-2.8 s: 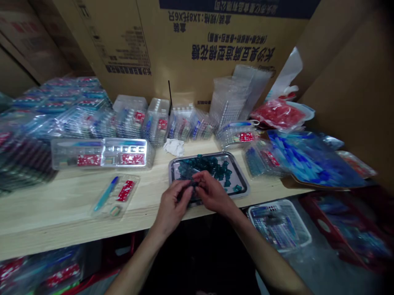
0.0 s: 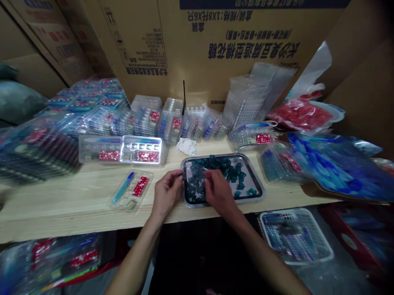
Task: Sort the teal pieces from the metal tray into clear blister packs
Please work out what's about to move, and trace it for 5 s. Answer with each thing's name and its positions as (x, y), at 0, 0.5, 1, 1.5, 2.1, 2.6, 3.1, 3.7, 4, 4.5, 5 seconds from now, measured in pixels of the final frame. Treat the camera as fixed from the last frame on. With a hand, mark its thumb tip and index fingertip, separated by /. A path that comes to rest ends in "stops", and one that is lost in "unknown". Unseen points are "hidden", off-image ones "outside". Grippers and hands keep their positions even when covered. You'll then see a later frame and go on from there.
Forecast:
small teal square piece: (183, 175) (179, 177) (176, 178) (172, 179) stops
small teal square piece: hidden hidden hidden hidden hidden hidden (194, 179) (185, 181) (164, 182) hidden hidden
left hand: (185, 177)/(184, 173) (186, 166)/(188, 164) (179, 173)/(183, 164) (165, 180)/(170, 176) (174, 202)/(176, 192) (182, 187)/(183, 181) (194, 179)/(193, 175) (186, 184)/(182, 178) (165, 186)/(165, 180) (172, 184)/(178, 185) (178, 181)/(183, 180)
right hand: (205, 180)/(202, 177) (211, 179)/(208, 172) (221, 171)/(217, 163) (227, 169)/(226, 169) (230, 168)/(230, 167) (226, 168)/(221, 163) (200, 186)/(193, 174) (194, 196)/(185, 187) (199, 189)/(191, 182) (203, 187)/(201, 182) (208, 180)/(204, 181)

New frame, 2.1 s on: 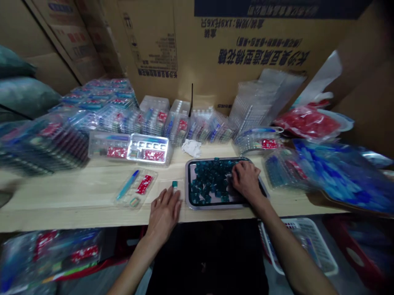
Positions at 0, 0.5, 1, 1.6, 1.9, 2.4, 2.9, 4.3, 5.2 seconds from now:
small teal square piece: hidden hidden (198, 179) (190, 181) (169, 181) hidden hidden hidden (177, 181)
left hand: (177, 201)/(179, 191) (186, 186)/(187, 181) (198, 179)/(197, 175) (190, 183)/(186, 178) (169, 184)/(169, 179) (175, 183)/(181, 185) (182, 181)/(186, 179) (194, 178)/(193, 173) (199, 186)/(201, 180)
right hand: (234, 170)/(234, 170) (230, 171)/(225, 165) (204, 187)/(198, 174) (198, 195)/(189, 186) (203, 190)/(195, 182) (206, 188)/(204, 183) (211, 181)/(207, 182) (200, 189)/(193, 174) (202, 188)/(200, 188)

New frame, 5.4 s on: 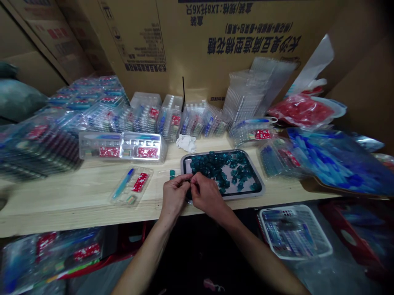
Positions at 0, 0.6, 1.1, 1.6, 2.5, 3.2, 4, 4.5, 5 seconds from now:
small teal square piece: hidden hidden hidden hidden (182, 180) (181, 184) (173, 184) hidden hidden
left hand: (190, 183)/(193, 175) (190, 181)/(192, 174) (188, 180)/(189, 173) (191, 178)/(189, 174) (187, 182)/(185, 176) (182, 185)/(183, 178) (173, 187)/(178, 185) (167, 191)/(176, 186) (176, 183)/(177, 178)
right hand: (194, 184)/(192, 185) (193, 182)/(191, 182) (197, 176)/(196, 177) (192, 180)/(191, 182) (190, 184)/(188, 185) (188, 180)/(188, 183) (178, 210)/(172, 207) (193, 187)/(192, 182) (190, 183)/(186, 178)

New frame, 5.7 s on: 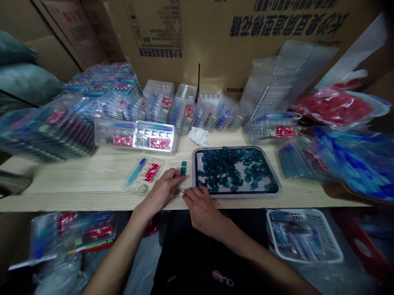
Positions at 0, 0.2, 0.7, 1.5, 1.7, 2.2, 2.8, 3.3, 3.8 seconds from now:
small teal square piece: hidden hidden hidden hidden (216, 167) (202, 169) (183, 179) (179, 188) (179, 188)
small teal square piece: hidden hidden hidden hidden hidden hidden hidden (186, 191) (178, 199)
left hand: (176, 183)/(186, 180) (175, 180)/(182, 178) (183, 185)/(188, 185) (194, 169)/(196, 163) (212, 168)/(213, 162) (197, 166)/(193, 162) (180, 183)/(183, 178) (184, 189)/(190, 189) (170, 205)/(176, 193)
right hand: (190, 207)/(182, 203) (191, 206)/(183, 203) (190, 206)/(182, 201) (210, 171)/(207, 165) (212, 171)/(211, 166) (200, 173)/(199, 169) (193, 204)/(186, 202) (195, 204)/(185, 203) (190, 217)/(179, 213)

